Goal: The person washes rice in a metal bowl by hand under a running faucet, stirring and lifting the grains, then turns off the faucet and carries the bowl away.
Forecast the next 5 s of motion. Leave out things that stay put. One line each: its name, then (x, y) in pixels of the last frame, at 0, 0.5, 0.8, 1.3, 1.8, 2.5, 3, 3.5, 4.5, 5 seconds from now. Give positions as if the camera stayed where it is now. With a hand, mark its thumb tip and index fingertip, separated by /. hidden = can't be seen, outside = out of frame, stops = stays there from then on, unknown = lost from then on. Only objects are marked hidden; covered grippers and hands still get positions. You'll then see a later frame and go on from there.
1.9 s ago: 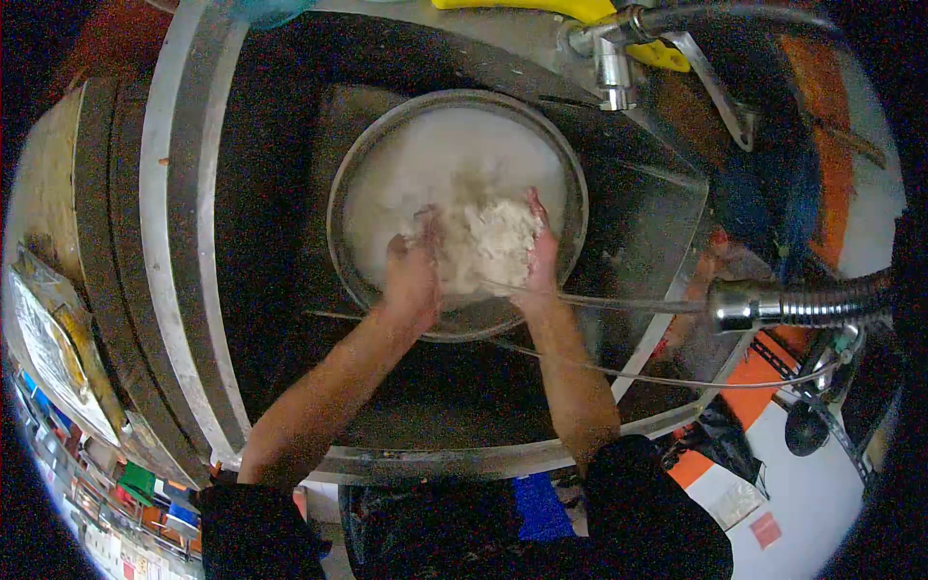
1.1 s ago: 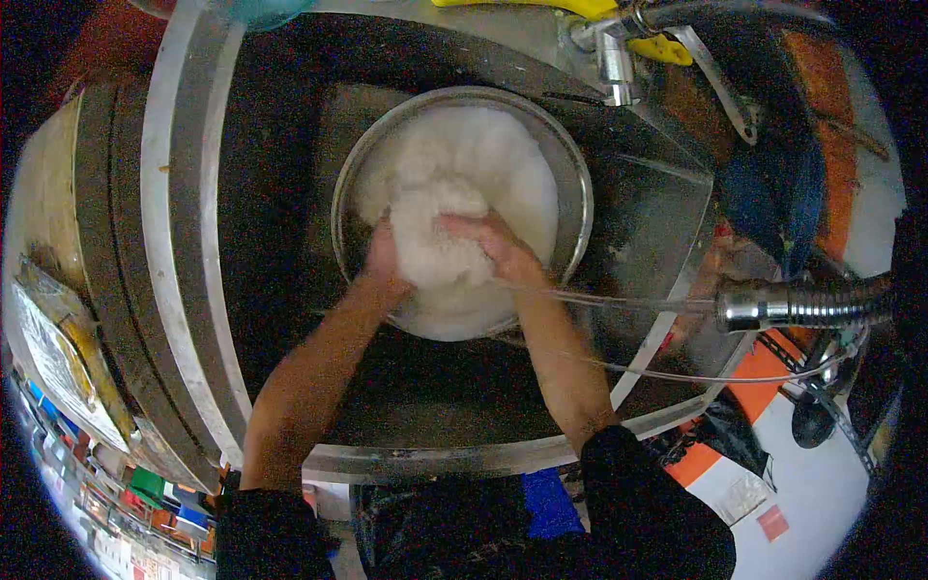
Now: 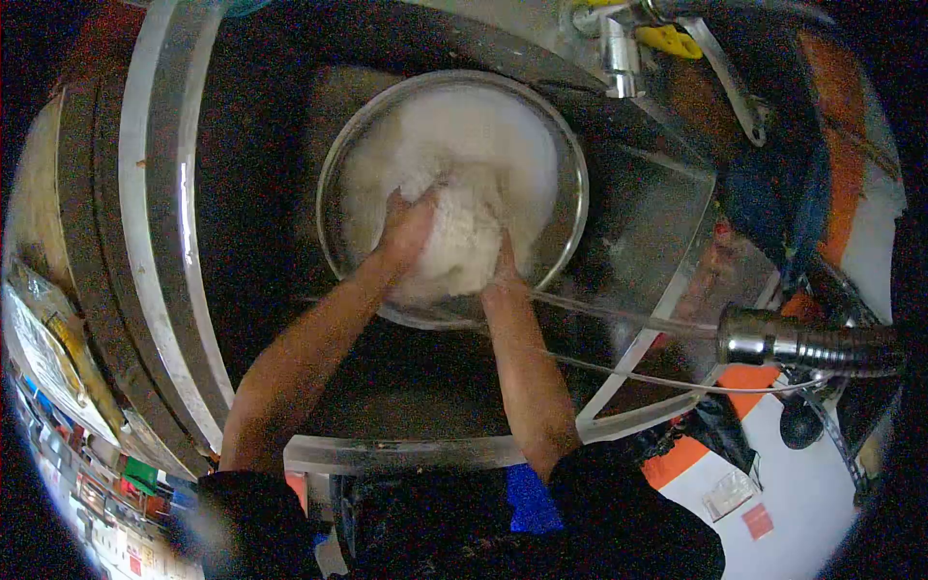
left hand: (440, 182)/(435, 179) (386, 208)/(381, 206) (369, 174)/(402, 179) (387, 191)/(424, 187) (421, 183)/(384, 146) (431, 228)/(426, 208) (411, 233)/(407, 195) (407, 308)/(399, 277) (415, 292)/(474, 255) (334, 224)/(310, 204)
right hand: (493, 206)/(469, 198) (485, 144)/(508, 116) (455, 154)/(462, 137) (500, 193)/(466, 190) (505, 202)/(534, 192) (508, 198)/(486, 189) (440, 184)/(466, 138) (424, 256)/(430, 252) (525, 267)/(507, 255) (544, 254)/(552, 245)

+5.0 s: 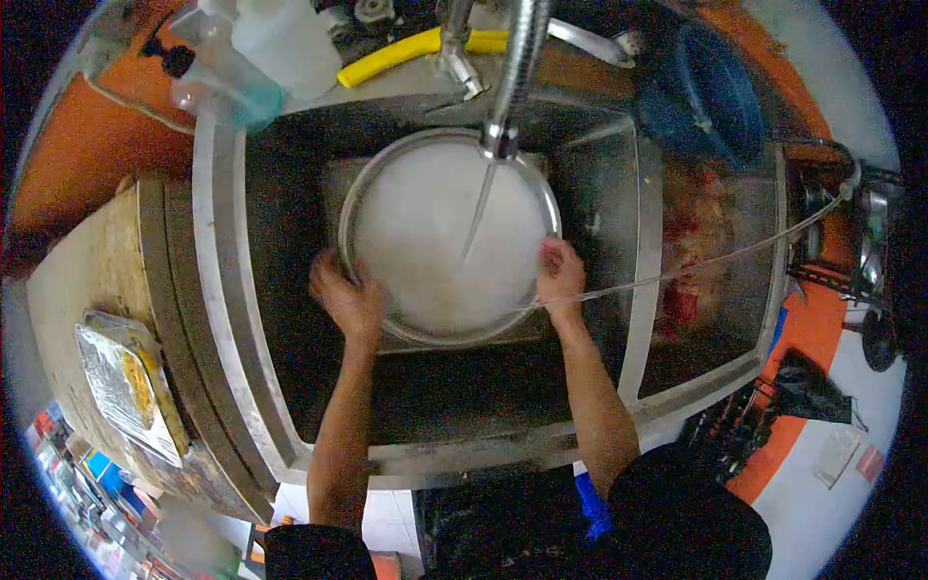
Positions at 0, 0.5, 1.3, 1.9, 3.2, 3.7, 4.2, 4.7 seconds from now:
metal bowl of rice: (450, 238) (449, 238) (451, 237) (472, 264) (460, 258) (462, 257) (459, 256) (454, 254)
metal faucet lever: (447, 106) (446, 102) (476, 91) stops
left hand: (356, 263)/(335, 252) (346, 240)/(346, 249) (377, 177)/(372, 160) unknown
right hand: (537, 251)/(542, 242) (444, 107)/(461, 80) (512, 301)/(522, 289) (535, 336)/(542, 319) (526, 341)/(538, 314) (537, 332)/(546, 308) (532, 330)/(540, 307) (526, 327)/(535, 303)

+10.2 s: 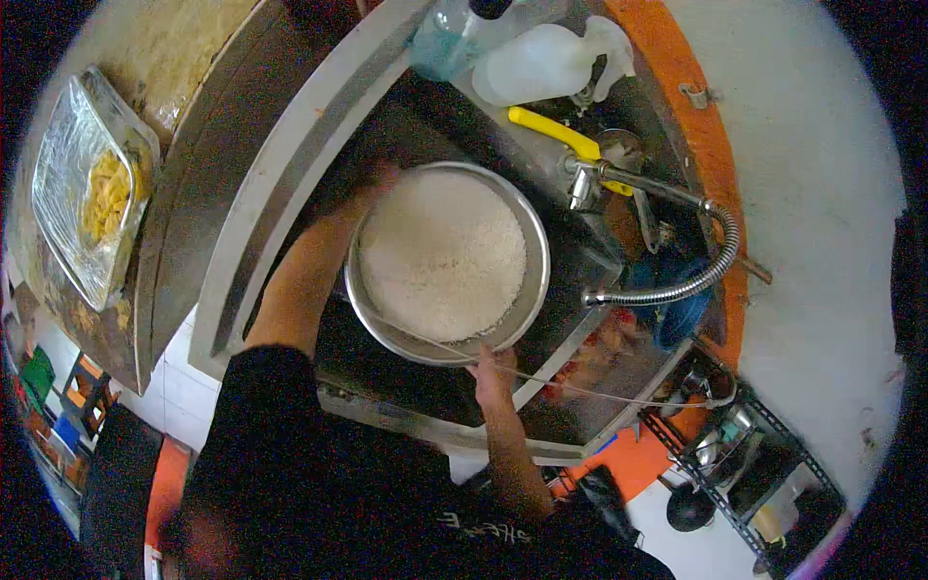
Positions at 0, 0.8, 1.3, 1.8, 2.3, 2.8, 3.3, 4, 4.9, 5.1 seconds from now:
metal bowl of rice: (448, 262) (442, 245) (440, 245) (445, 248) (421, 266) (429, 266) (418, 278) (422, 270) stops
metal faucet lever: (581, 215) (581, 215) (573, 213) (550, 196) stops
right hand: (478, 343)/(493, 330) (574, 228)/(541, 227) (559, 188)/(553, 199) (481, 284)/(488, 281) (424, 303)/(428, 301) (349, 277)/(352, 258) (448, 241)/(475, 217) (403, 274)/(431, 247) (395, 275)/(411, 264) (400, 281)/(402, 278)

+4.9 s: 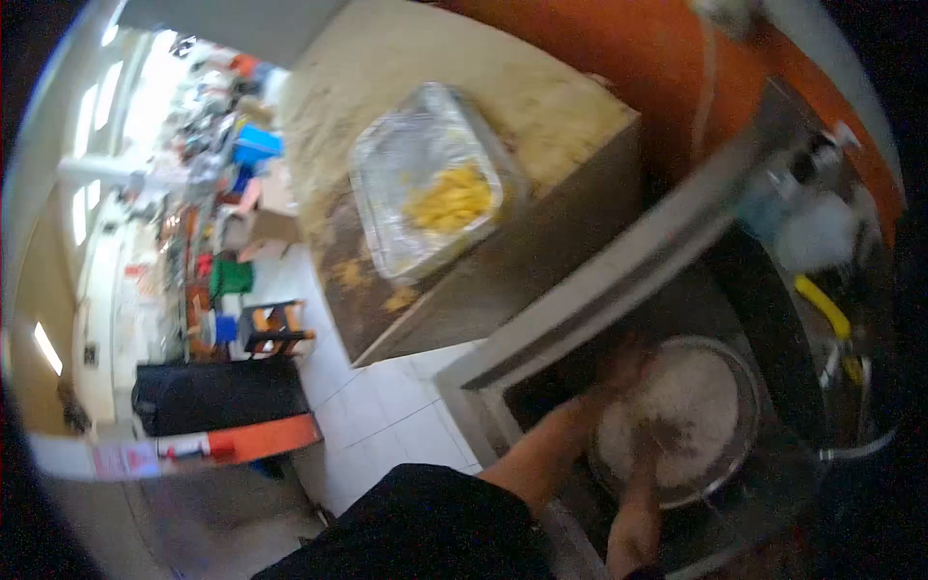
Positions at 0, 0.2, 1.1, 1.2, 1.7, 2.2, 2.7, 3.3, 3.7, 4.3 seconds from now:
left hand: (654, 353)/(645, 338) (639, 352)/(630, 346) (644, 348)/(628, 335) (644, 341)/(629, 329) (648, 358)/(638, 347) (652, 349)/(640, 334) (651, 348)/(638, 333) (647, 345)/(632, 331) stops
right hand: (636, 424)/(654, 421) (649, 427)/(648, 427) (632, 418)/(656, 403) (632, 422)/(655, 407) (671, 421)/(687, 410) (647, 440)/(662, 428) (659, 428)/(670, 421) (707, 394)/(728, 390) (635, 435)/(661, 420) (646, 421)/(652, 416)

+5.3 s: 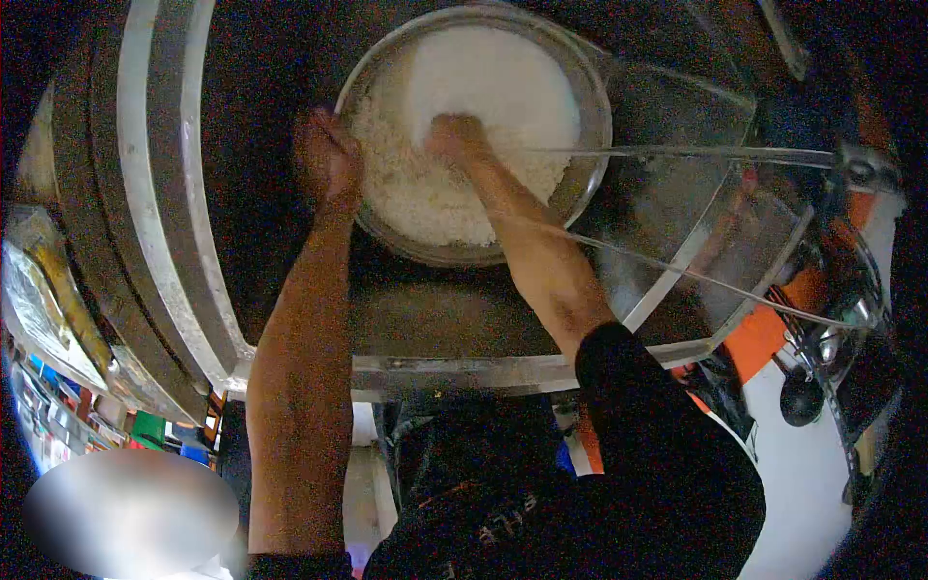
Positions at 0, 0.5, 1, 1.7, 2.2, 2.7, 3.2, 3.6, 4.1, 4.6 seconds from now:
right hand: (418, 145)/(430, 135) (431, 137)/(444, 130) (453, 79)/(462, 53) (442, 119)/(462, 112) (507, 113)/(485, 113) (521, 124)/(486, 91) (549, 127)/(513, 88) (522, 104)/(510, 119) (539, 109)/(492, 85) (476, 99)/(495, 82)

